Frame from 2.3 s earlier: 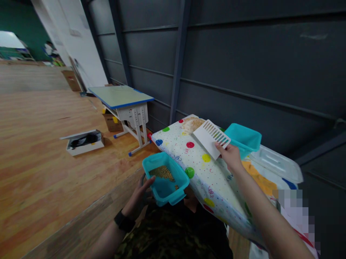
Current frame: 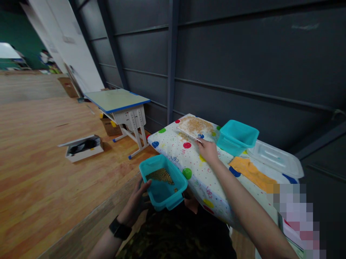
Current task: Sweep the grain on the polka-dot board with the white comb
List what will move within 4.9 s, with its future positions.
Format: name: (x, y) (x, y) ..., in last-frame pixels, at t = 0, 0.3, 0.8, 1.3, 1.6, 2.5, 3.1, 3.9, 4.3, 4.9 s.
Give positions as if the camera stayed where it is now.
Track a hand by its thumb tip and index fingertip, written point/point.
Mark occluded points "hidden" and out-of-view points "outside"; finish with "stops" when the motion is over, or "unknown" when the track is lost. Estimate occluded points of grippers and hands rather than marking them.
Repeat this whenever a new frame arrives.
white slotted comb: (189, 135) (188, 137) (186, 140) (185, 140) (187, 140) (194, 139) (203, 144) (200, 165) (203, 150) (196, 157)
right hand: (198, 142)/(194, 140) (197, 143)/(193, 141) (192, 145)/(190, 145) (192, 146)/(202, 154) (190, 145)/(201, 154) (196, 143)/(200, 145) (205, 147)/(208, 150) (205, 169)/(206, 174) (204, 155)/(208, 163) (199, 162)/(201, 164)

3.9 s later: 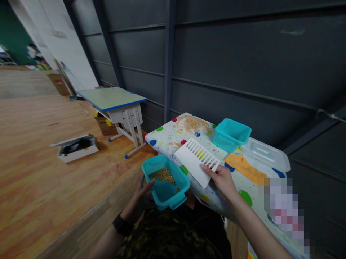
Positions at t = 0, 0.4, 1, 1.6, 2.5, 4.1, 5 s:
white slotted comb: (197, 161) (200, 148) (193, 154) (192, 155) (196, 156) (198, 156) hidden
right hand: (201, 165)/(202, 169) (200, 151)/(204, 159) (195, 158)/(197, 160) (196, 160)/(197, 163) (200, 158)/(203, 163) (203, 159)/(206, 164) unknown

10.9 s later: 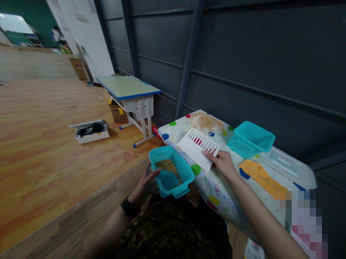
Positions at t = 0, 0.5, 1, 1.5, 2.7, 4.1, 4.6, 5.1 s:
white slotted comb: (198, 148) (211, 144) (212, 141) (210, 146) (207, 142) (209, 150) stops
right hand: (201, 151)/(205, 158) (212, 148)/(214, 153) (213, 144)/(215, 148) (212, 149)/(215, 152) (210, 145)/(213, 149) (213, 153)/(216, 157) (215, 153)/(218, 157) (216, 152)/(219, 155)

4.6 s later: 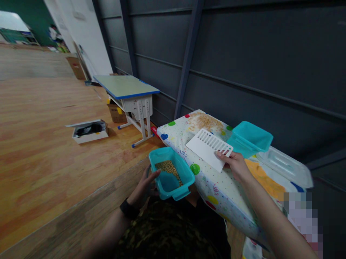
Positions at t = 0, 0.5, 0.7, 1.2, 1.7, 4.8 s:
white slotted comb: (209, 149) (209, 149) (211, 146) (210, 147) (208, 149) (207, 131)
right hand: (213, 153)/(216, 156) (214, 152)/(218, 155) (215, 150)/(218, 153) (216, 150)/(218, 154) (214, 154)/(217, 159) (205, 135)/(209, 143)

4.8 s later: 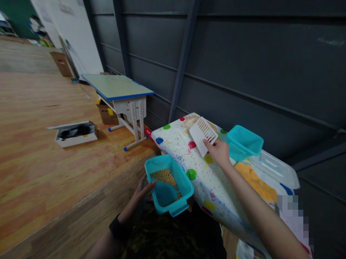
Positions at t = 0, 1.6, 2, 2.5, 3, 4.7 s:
white slotted comb: (203, 135) (185, 132) (177, 125) (194, 124) (201, 128) (199, 134)
teal container with beans: hidden (161, 180) (159, 178) (159, 181) (154, 189) (159, 195)
right hand: (201, 139)/(205, 147) (185, 136)/(184, 141) (176, 134)/(175, 137) (199, 132)/(199, 135) (206, 135)/(203, 134) (198, 136)/(203, 139)

